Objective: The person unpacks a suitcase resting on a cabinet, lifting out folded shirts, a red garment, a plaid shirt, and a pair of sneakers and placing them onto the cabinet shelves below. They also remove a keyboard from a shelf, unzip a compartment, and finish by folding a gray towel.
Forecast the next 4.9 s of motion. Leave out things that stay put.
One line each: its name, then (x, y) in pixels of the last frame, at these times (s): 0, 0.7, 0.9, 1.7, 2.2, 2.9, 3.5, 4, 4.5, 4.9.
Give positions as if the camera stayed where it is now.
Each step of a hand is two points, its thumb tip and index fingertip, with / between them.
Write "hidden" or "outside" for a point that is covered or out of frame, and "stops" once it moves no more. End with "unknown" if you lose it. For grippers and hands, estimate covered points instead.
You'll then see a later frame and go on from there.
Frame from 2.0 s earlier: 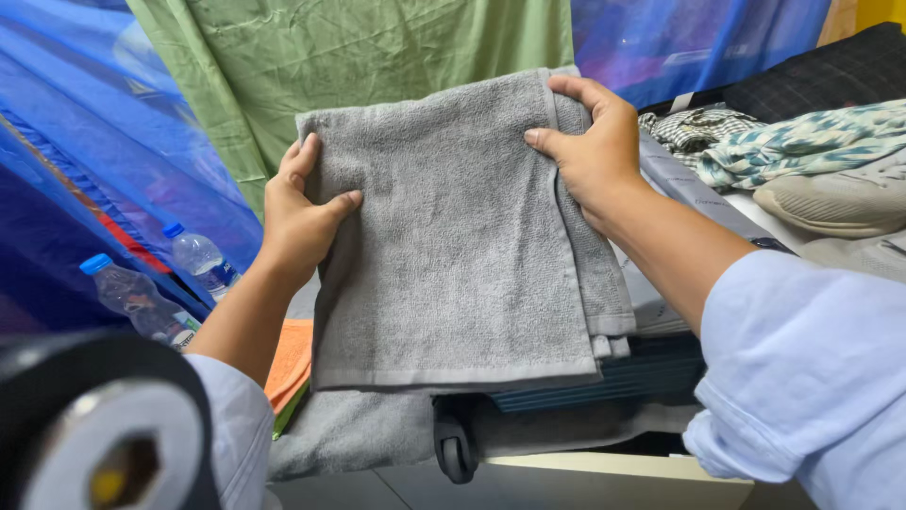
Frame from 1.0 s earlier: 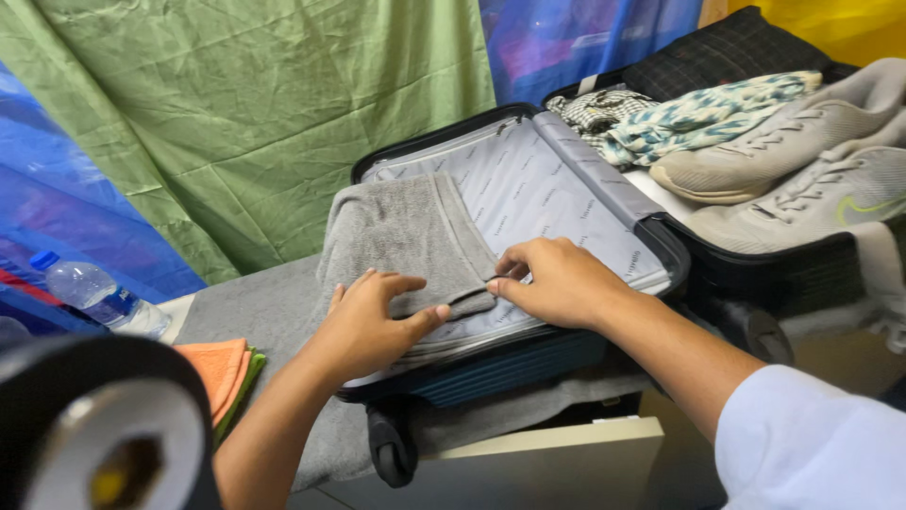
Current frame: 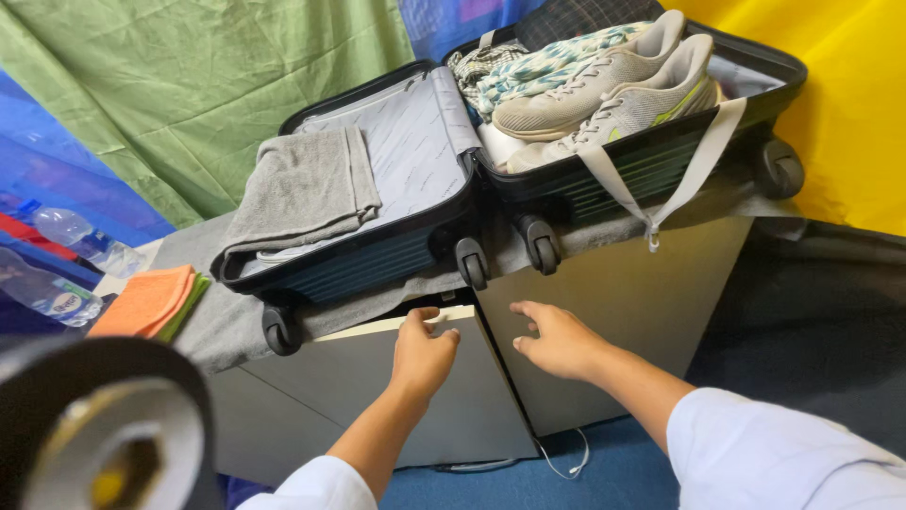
cream cabinet door: (418, 397) (409, 396) (412, 402) (397, 431) (377, 483) (320, 502) (314, 504) (307, 420) stops
left hand: (454, 332)/(436, 312) (452, 383)/(433, 313) (450, 391)/(433, 320) (443, 459)/(417, 378) outside/(358, 474) outside outside (384, 461)/(388, 436) (433, 289)/(453, 301) (400, 278)/(449, 285)
right hand: (520, 343)/(517, 305) (483, 340)/(466, 301) (491, 347)/(464, 307) (481, 415)/(458, 370) outside/(405, 490) outside outside/(393, 489) (484, 404)/(482, 369) (505, 340)/(507, 315) (526, 339)/(528, 319)

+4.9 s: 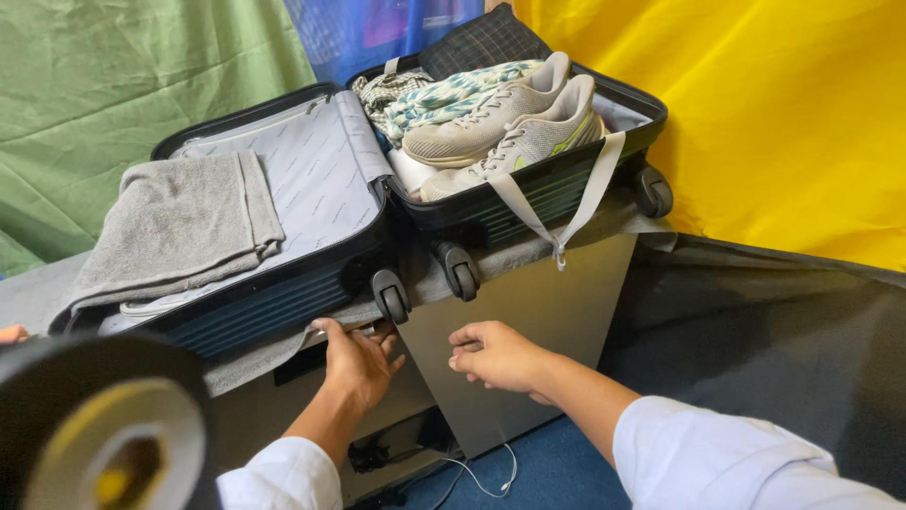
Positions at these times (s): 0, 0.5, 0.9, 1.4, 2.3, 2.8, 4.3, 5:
cream cabinet door with lock: (524, 333) (524, 347) (524, 351) (544, 372) (627, 407) (685, 395) (659, 286) (659, 286)
left hand: (312, 314)/(367, 316) (325, 318)/(389, 335) (339, 340)/(406, 341) (377, 353)/(439, 368) (501, 458)/(502, 440) outside/(497, 494) (362, 413)/(367, 396) (312, 347)/(318, 334)
right hand: (453, 363)/(452, 341) (463, 365)/(462, 344) (452, 376)/(456, 333) (449, 373)/(469, 360) (659, 451)/(653, 425) (818, 465)/(794, 399) (447, 437)/(466, 389) (415, 388)/(428, 349)

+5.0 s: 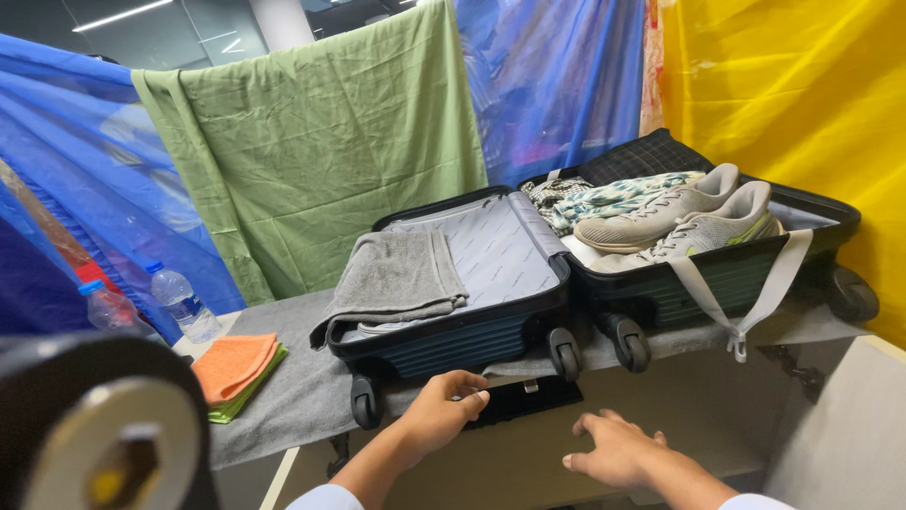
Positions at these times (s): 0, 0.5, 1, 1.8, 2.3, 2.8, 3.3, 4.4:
pair of gray sneakers: (679, 220) (679, 220) (679, 220) (679, 220) (679, 220) (679, 220) (679, 220) (674, 239)
left hand: (485, 395)/(486, 387) (528, 366)/(530, 360) (616, 292)/(620, 293) (611, 266)/(617, 267) (577, 237)/(580, 238) (589, 236)/(590, 239) (591, 234)/(591, 235) (611, 257)/(603, 243)
right hand: (570, 465)/(581, 430) (578, 340)/(581, 341) (638, 256)/(639, 257) (642, 239)/(648, 256) (634, 242)/(642, 256) (627, 250)/(636, 266) (624, 254)/(635, 271) (693, 228)/(696, 195)

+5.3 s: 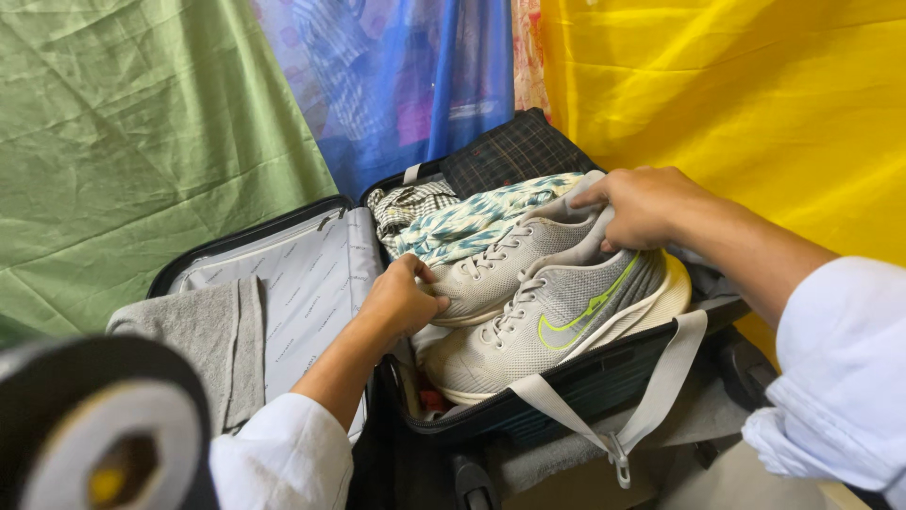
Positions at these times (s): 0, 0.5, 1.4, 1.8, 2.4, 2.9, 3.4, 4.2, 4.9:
pair of gray sneakers: (545, 295) (552, 293) (542, 302) (572, 277) (465, 306) (366, 472) outside outside outside
left hand: (445, 304)/(426, 281) (443, 303)/(426, 285) (443, 291)/(433, 286) (386, 248)/(381, 244) (407, 345)/(474, 288) (218, 445)/(336, 392) outside outside unknown
right hand: (606, 249)/(571, 200) (600, 248)/(567, 214) (554, 251)/(555, 228) (577, 219)/(599, 190) (543, 280)/(559, 263) outside/(382, 411) outside outside outside

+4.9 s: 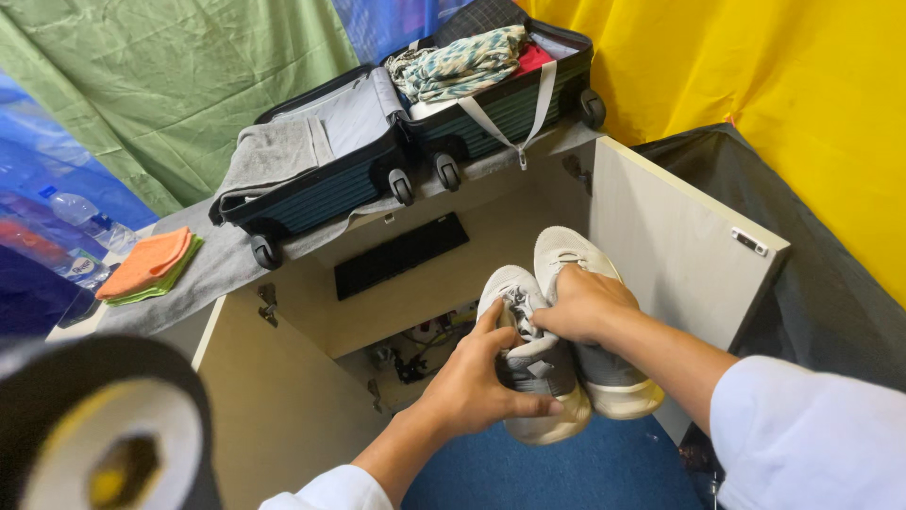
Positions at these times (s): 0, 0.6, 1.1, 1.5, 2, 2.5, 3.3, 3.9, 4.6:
pair of gray sneakers: (563, 337) (509, 274) (498, 242) (522, 235) (515, 243) (518, 236) stops
left hand: (550, 412)/(523, 340) (495, 337)/(477, 304) (490, 284)/(474, 262) (517, 267)/(499, 249) (513, 261)/(484, 230) (516, 254)/(488, 231) (517, 241)/(493, 218) (395, 254)/(394, 254) (377, 256)/(385, 258)
right hand: (538, 323)/(569, 301) (487, 286)/(522, 259) (508, 270)/(495, 240) (544, 242)/(532, 222) (531, 247)/(527, 215) (541, 245)/(533, 209) (531, 244)/(530, 201) (459, 237)/(468, 229) (452, 220)/(455, 226)

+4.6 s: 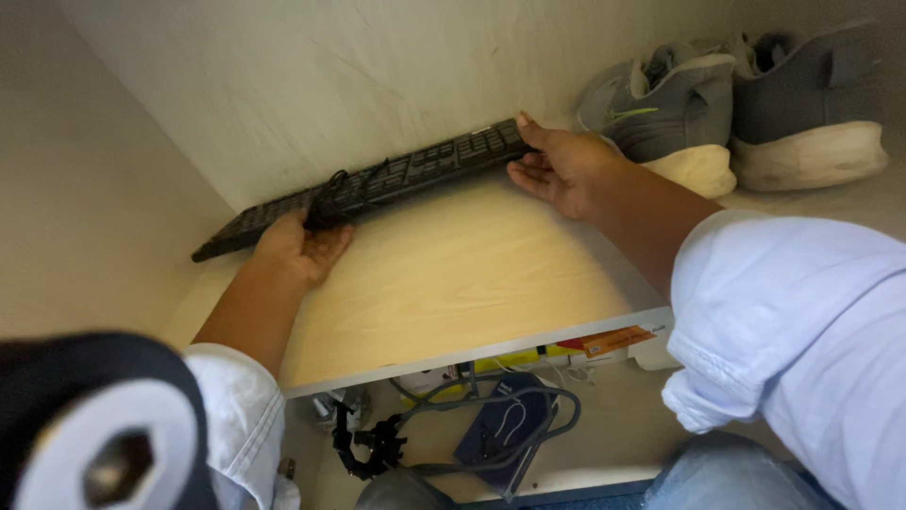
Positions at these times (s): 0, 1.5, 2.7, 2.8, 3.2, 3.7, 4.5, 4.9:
black keyboard: (365, 188) (389, 304) hidden hidden (362, 374) hidden hidden hidden
left hand: (307, 190)/(338, 204) (316, 427)/(327, 371) (366, 309)/(373, 292) (401, 335)/(403, 316) (465, 300)/(442, 272) (590, 492)/(573, 448) unknown
right hand: (505, 109)/(512, 132) (668, 238)/(645, 212) (713, 397)/(690, 388) (714, 423)/(691, 406) (679, 431)/(660, 406) (625, 412)/(618, 403) unknown

